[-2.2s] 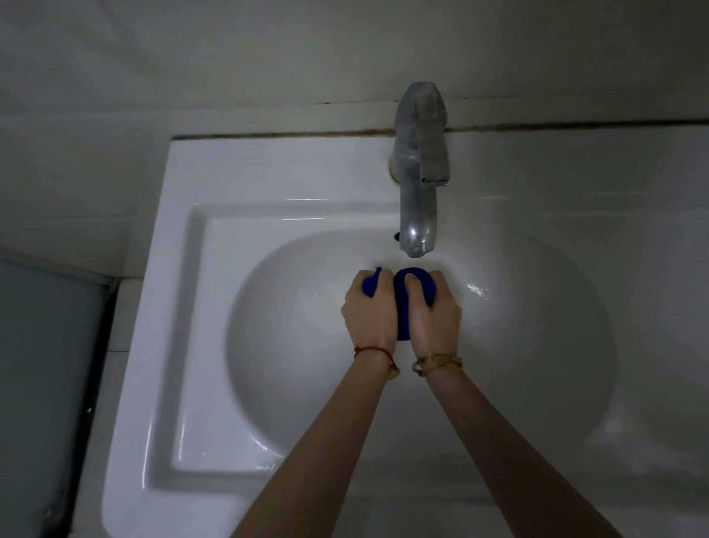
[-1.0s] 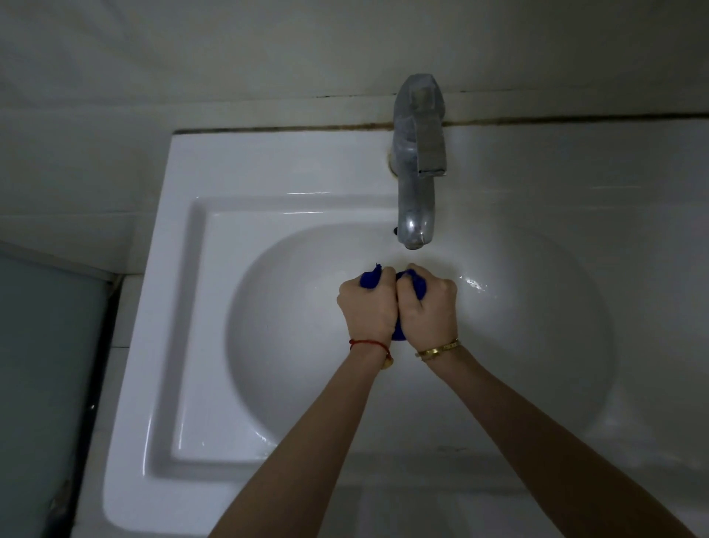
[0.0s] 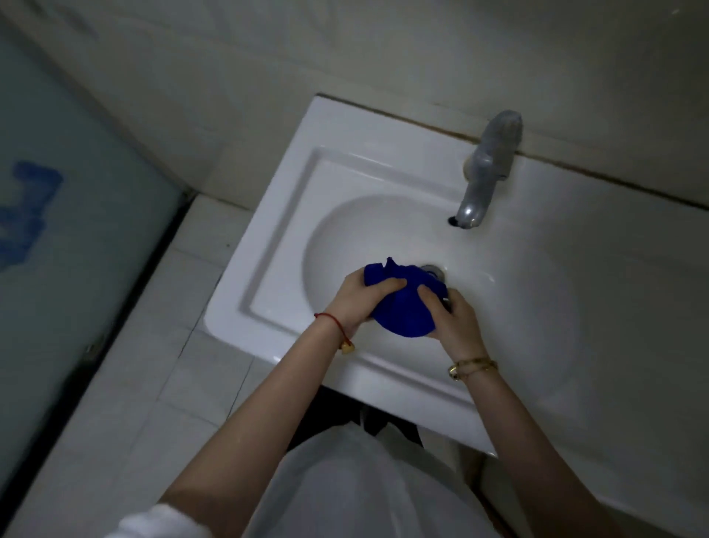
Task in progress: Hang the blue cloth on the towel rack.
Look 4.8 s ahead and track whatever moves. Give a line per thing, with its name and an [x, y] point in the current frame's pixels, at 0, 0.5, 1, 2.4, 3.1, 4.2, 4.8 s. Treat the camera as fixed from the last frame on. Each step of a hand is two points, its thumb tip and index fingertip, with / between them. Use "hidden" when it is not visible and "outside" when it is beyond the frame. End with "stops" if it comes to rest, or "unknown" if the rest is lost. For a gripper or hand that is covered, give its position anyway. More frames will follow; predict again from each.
blue cloth: [405, 300] [166, 346] outside outside outside outside outside
left hand: [405, 281]/[398, 277] [147, 330]/[158, 322] outside outside outside outside outside
right hand: [419, 286]/[419, 287] [160, 326]/[184, 316] outside outside outside outside outside

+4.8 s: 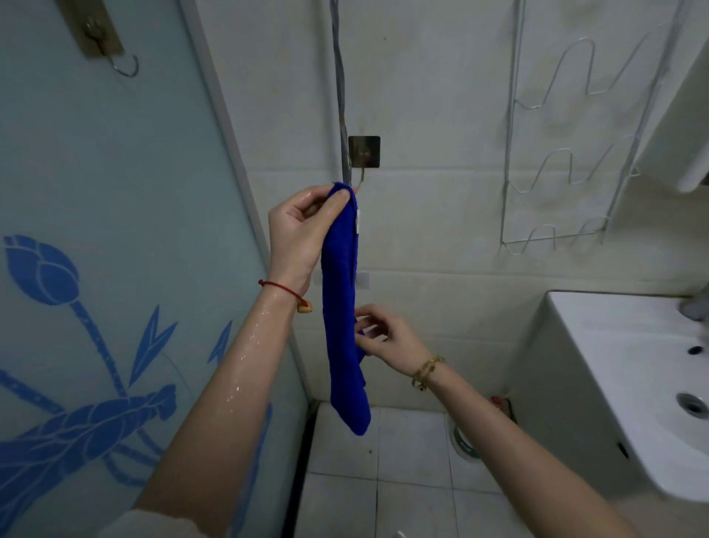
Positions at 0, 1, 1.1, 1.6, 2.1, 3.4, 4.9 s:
blue cloth: [342, 311] [375, 288] [379, 285] [375, 211] [428, 130] outside outside
left hand: [341, 198]/[340, 193] [287, 160]/[284, 157] [280, 151]/[278, 148] [243, 60]/[238, 58] outside outside outside
right hand: [352, 335]/[350, 321] [438, 265]/[448, 254] [451, 265]/[461, 241] [522, 118]/[530, 126] outside outside outside

